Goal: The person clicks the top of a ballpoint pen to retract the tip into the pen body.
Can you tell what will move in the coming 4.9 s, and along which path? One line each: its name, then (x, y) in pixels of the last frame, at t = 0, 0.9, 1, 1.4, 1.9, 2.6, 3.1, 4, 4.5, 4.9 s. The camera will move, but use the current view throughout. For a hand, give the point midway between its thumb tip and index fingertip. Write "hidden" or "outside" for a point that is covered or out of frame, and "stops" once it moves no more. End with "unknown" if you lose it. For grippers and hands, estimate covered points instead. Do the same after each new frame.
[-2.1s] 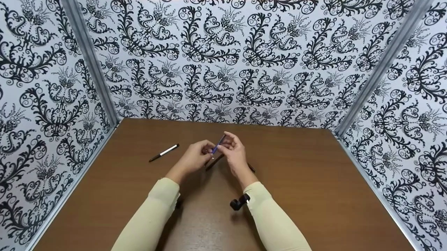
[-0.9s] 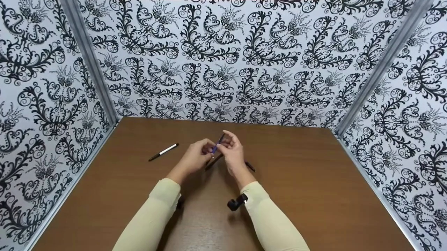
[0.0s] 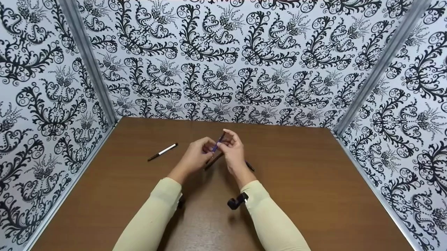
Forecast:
blue ballpoint pen with black grip: (217, 144) (218, 144) (217, 144) (217, 145) (217, 144) (215, 144) (209, 145) (196, 146) (189, 147) (185, 147)
left hand: (216, 152) (216, 152) (216, 152) (215, 152) (215, 152) (213, 152) (208, 151) (194, 152) (188, 151) (184, 151)
right hand: (222, 139) (222, 139) (222, 139) (222, 139) (223, 139) (224, 139) (227, 144) (230, 149) (232, 150) (233, 151)

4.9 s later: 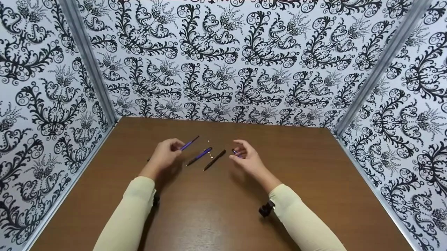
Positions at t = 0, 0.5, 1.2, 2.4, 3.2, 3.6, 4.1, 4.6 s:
left hand: (184, 151) (180, 153) (180, 154) (179, 156) (180, 157) (183, 153) (194, 154) (200, 156)
right hand: (233, 151) (233, 152) (235, 152) (236, 154) (237, 153) (236, 153) (229, 150) (225, 146)

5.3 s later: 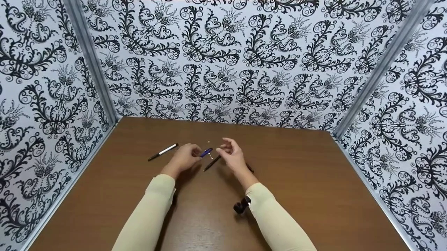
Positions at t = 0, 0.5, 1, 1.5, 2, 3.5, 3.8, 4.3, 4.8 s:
blue ballpoint pen with black grip: (200, 156) (200, 156) (200, 157) (200, 156) (204, 150) (213, 145) stops
left hand: (202, 158) (201, 159) (200, 160) (200, 158) (203, 154) (211, 151) stops

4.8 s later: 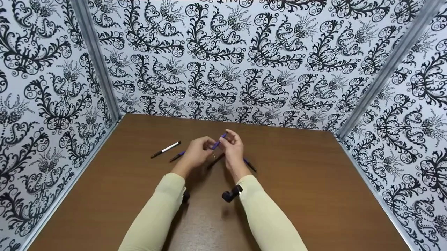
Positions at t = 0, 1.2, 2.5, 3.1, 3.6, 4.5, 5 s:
blue ballpoint pen with black grip: (217, 144) (216, 145) (218, 145) (217, 145) (214, 145) (206, 147) (202, 149)
left hand: (215, 150) (216, 150) (217, 151) (216, 151) (213, 151) (204, 152) (200, 154)
right hand: (224, 136) (224, 137) (225, 137) (226, 137) (232, 138) (240, 143) (243, 147)

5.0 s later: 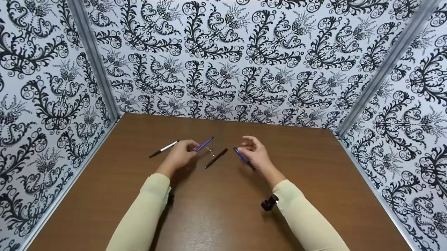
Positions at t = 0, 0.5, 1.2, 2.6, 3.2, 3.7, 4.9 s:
blue ballpoint pen with black grip: (200, 148) (199, 149) (197, 153) (196, 153) hidden hidden (194, 155)
left hand: (199, 153) (198, 154) (196, 156) (196, 155) (208, 153) (215, 155) (217, 160)
right hand: (242, 145) (244, 147) (246, 149) (248, 149) (242, 147) (234, 145) (233, 145)

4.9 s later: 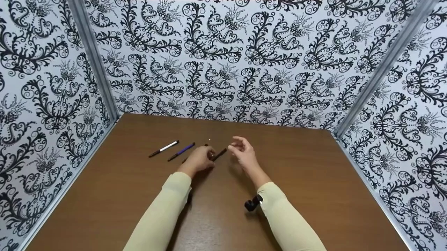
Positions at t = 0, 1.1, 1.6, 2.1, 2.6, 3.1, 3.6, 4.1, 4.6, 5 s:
black ballpoint pen: (216, 158) (217, 156) (221, 149) (225, 146) (228, 145) stops
left hand: (216, 160) (215, 160) (219, 154) (223, 152) (226, 152) stops
right hand: (232, 145) (232, 145) (236, 143) (239, 139) (237, 138) stops

